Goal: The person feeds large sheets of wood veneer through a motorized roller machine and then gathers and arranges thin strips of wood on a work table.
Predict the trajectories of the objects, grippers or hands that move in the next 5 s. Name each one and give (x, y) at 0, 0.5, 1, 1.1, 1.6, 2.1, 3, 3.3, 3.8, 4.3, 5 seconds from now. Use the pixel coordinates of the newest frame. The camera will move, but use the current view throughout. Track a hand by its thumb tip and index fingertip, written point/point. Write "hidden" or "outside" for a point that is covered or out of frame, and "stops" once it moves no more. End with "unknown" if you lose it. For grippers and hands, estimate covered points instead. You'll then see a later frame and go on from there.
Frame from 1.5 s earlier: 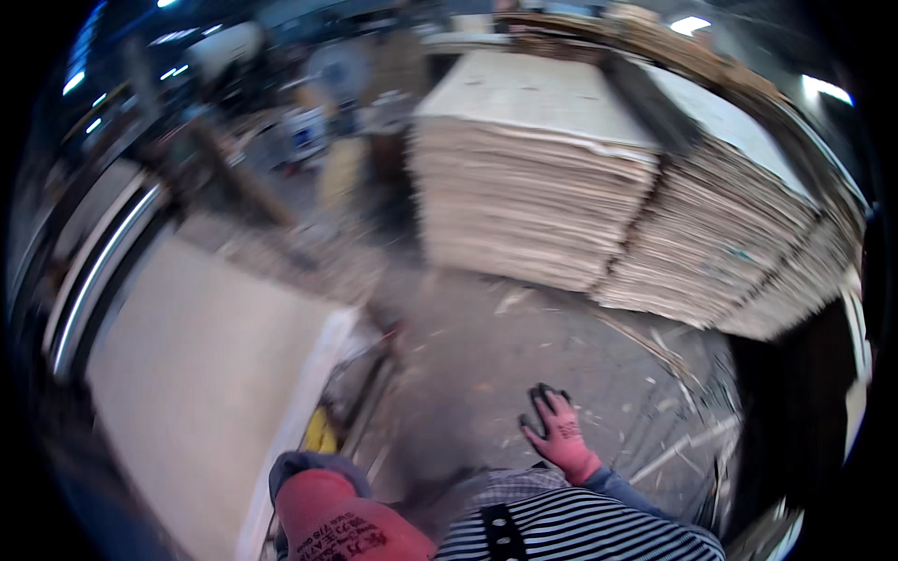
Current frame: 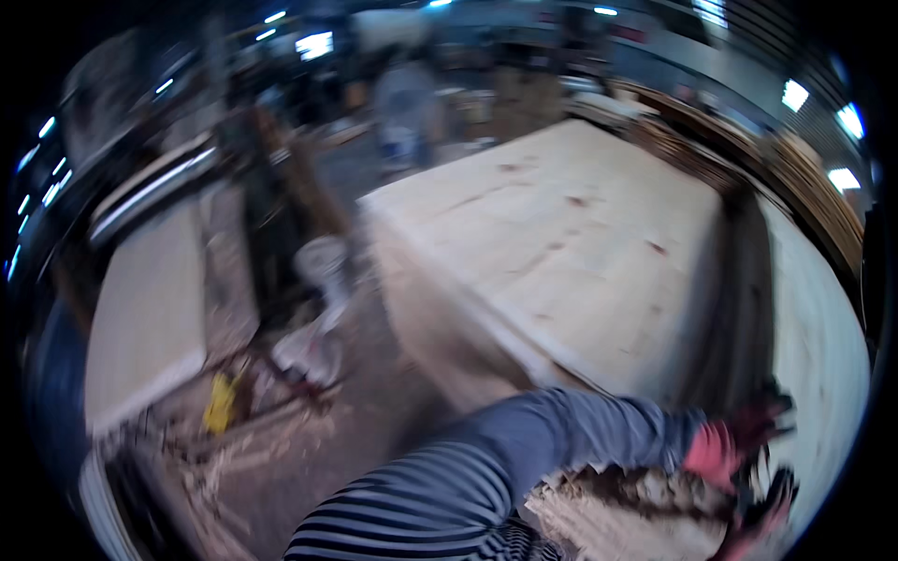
large pale veneer sheet with white taped edge: (147, 309) (147, 309) (147, 309) (147, 309) (147, 309) (147, 309) (152, 353) (152, 354) (152, 355) (154, 354) (153, 362)
left hand: (720, 495)/(772, 417) (664, 493)/(698, 434) (385, 457)/(352, 405) (340, 461)/(300, 417) (154, 486)/(134, 463) (96, 458)/(85, 442) (89, 455)/(82, 455) (89, 455)/(81, 455) (87, 456)/(81, 453) (81, 451)/(80, 456) (92, 464)/(87, 463)

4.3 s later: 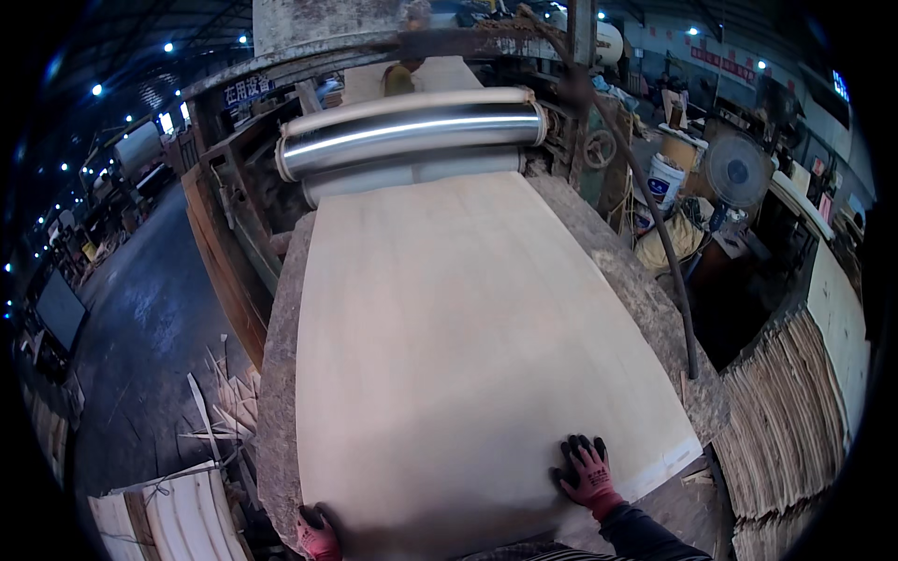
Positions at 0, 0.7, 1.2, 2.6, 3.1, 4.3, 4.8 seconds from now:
large pale veneer sheet with white taped edge: (463, 344) (453, 352) (454, 346) (451, 356) (432, 367) (419, 311) (411, 321)
large yellowish veneer sheet: hidden hidden hidden hidden hidden (414, 488) (396, 510)
left hand: (317, 511)/(300, 508) (321, 517)/(301, 510) (320, 518)/(300, 510) (325, 504)/(302, 499) (306, 509)/(311, 494) (351, 522)/(336, 509) (337, 517)/(345, 512)
right hand: (559, 483)/(570, 452) (560, 484)/(571, 454) (560, 484)/(571, 455) (559, 473)/(571, 444) (475, 558)/(484, 518) (579, 461)/(587, 425) (563, 468)/(574, 432)

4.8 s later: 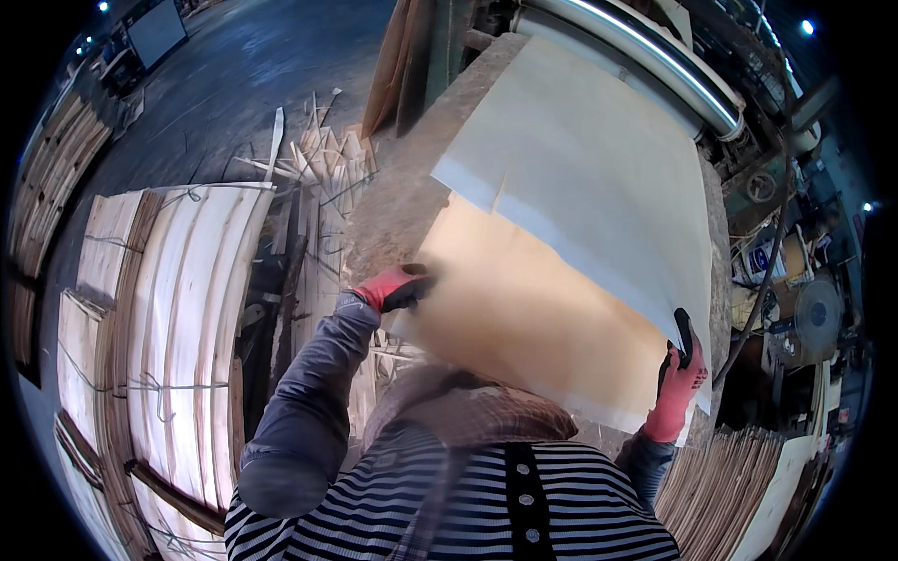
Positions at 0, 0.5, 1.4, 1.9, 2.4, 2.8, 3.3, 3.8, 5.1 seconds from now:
large pale veneer sheet with white taped edge: (589, 168) (603, 167) (584, 185) (624, 154) (611, 206) (618, 209) (633, 194) (643, 142) hidden
large yellowish veneer sheet: (526, 295) (542, 287) (534, 339) (579, 257) (529, 351) (529, 351) (529, 351) (529, 351) (674, 229)
left hand: (432, 276)/(434, 279) (444, 277)/(420, 257) (459, 278)/(444, 259) (493, 283)/(481, 264) (422, 277)/(421, 270) (419, 273)/(418, 270) (418, 273)/(415, 276) (401, 276)/(397, 274) (404, 267)/(418, 267)
right hand: (675, 343)/(690, 324) (681, 346)/(692, 327) (655, 361)/(670, 327) (684, 338)/(697, 326) (545, 366)/(561, 338) (540, 362)/(559, 336) (575, 336)/(590, 308) (591, 253)/(605, 228) (553, 387)/(572, 358)

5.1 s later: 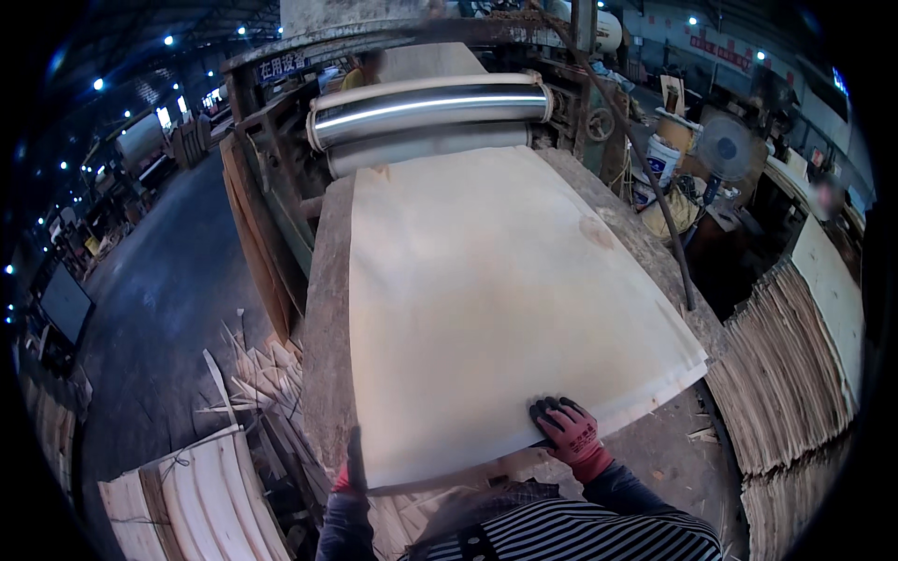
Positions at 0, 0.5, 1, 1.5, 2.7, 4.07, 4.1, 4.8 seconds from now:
large yellowish veneer sheet: (491, 302) (487, 195) (463, 155) (463, 155) hidden hidden hidden hidden
large veneer sheet with brown knots: hidden (503, 384) (499, 300) (489, 323) (444, 211) hidden hidden hidden
left hand: (368, 442)/(380, 434) (374, 438)/(390, 441) (386, 442)/(387, 426) (353, 466)/(345, 425) (354, 531)/(359, 516) (434, 545)/(425, 544) (427, 545)/(418, 545) (381, 546)/(378, 547)
right hand: (544, 445)/(537, 416) (493, 331)/(490, 307) (526, 449)/(530, 412) (550, 488)/(544, 460) (471, 311)/(471, 285) (430, 518)/(423, 510) (429, 518)/(422, 509) (386, 517)/(399, 501)

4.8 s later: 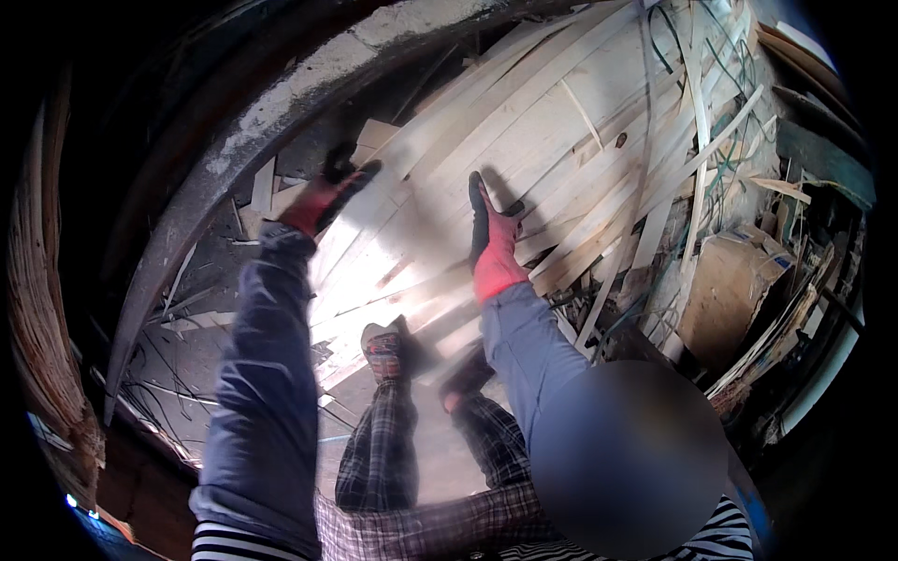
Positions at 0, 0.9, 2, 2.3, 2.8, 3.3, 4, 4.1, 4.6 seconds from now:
bundle of thin wood strips: (449, 161) (496, 220) (547, 376) (427, 449) outside hidden hidden hidden hidden
short veneer scrap: hidden (381, 216) (208, 224) (202, 311) (202, 311) hidden hidden hidden hidden
left hand: (383, 181)/(370, 158) (420, 316)/(386, 243) (234, 349)/(231, 298) outside/(315, 544) outside outside unknown
right hand: (483, 182)/(517, 200) (544, 214)/(509, 189) (533, 437)/(514, 397) (346, 552)/(325, 527) outside unknown

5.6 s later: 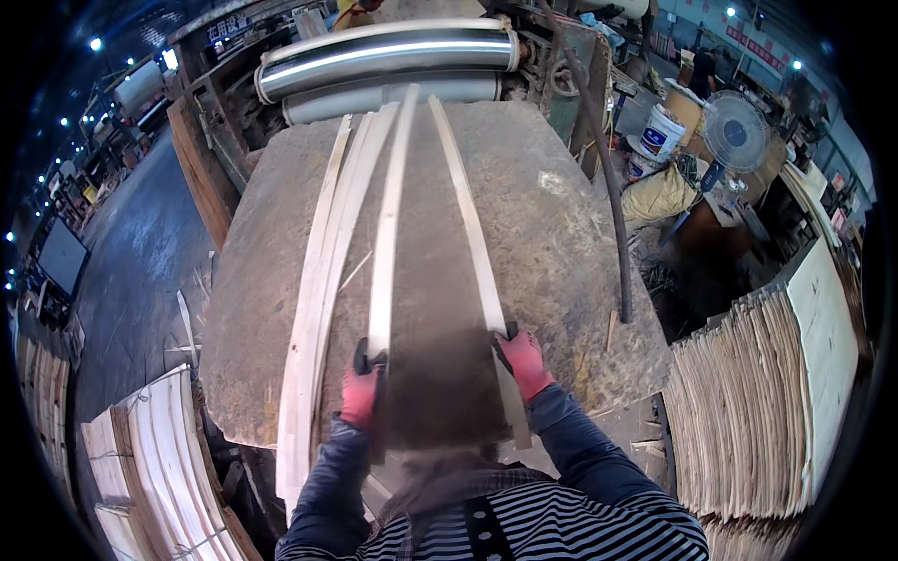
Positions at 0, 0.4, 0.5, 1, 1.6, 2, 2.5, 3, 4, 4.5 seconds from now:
bundle of thin wood strips: (323, 252) (324, 257) (324, 263) (310, 262) (302, 264) (302, 264) (302, 264) (302, 264) (328, 269) (330, 292)
thin wood strip: (386, 245) (420, 264) (420, 264) (420, 264) (419, 266) (403, 226) (398, 209) (400, 165) (359, 92) hidden
thin wood strip: (478, 252) (491, 258) (485, 257) (468, 255) (425, 257) (423, 205) (410, 183) (419, 149) (385, 87) hidden
thin wood strip: hidden hidden hidden hidden (432, 256) (433, 205) (460, 190) (449, 150) (416, 87) hidden
pair of thin wood strips: hidden hidden hidden hidden hidden hidden hidden hidden (341, 248) (418, 263)
left hand: (378, 365)/(361, 345) (332, 378)/(293, 350) (325, 379)/(290, 352) (273, 354)/(255, 347) (420, 410)/(411, 379) (422, 355)/(423, 329) (431, 336)/(431, 308) (428, 298)/(421, 267) (324, 407)/(298, 386) (367, 434)/(343, 403)
right hand: (489, 336)/(507, 323) (489, 337)/(506, 331) (490, 333)/(508, 323) (484, 364)/(499, 326) (444, 391)/(452, 357) (448, 356)/(453, 328) (478, 321)/(485, 296) (455, 295)/(465, 269) (319, 389)/(310, 357) (418, 363)/(422, 331)

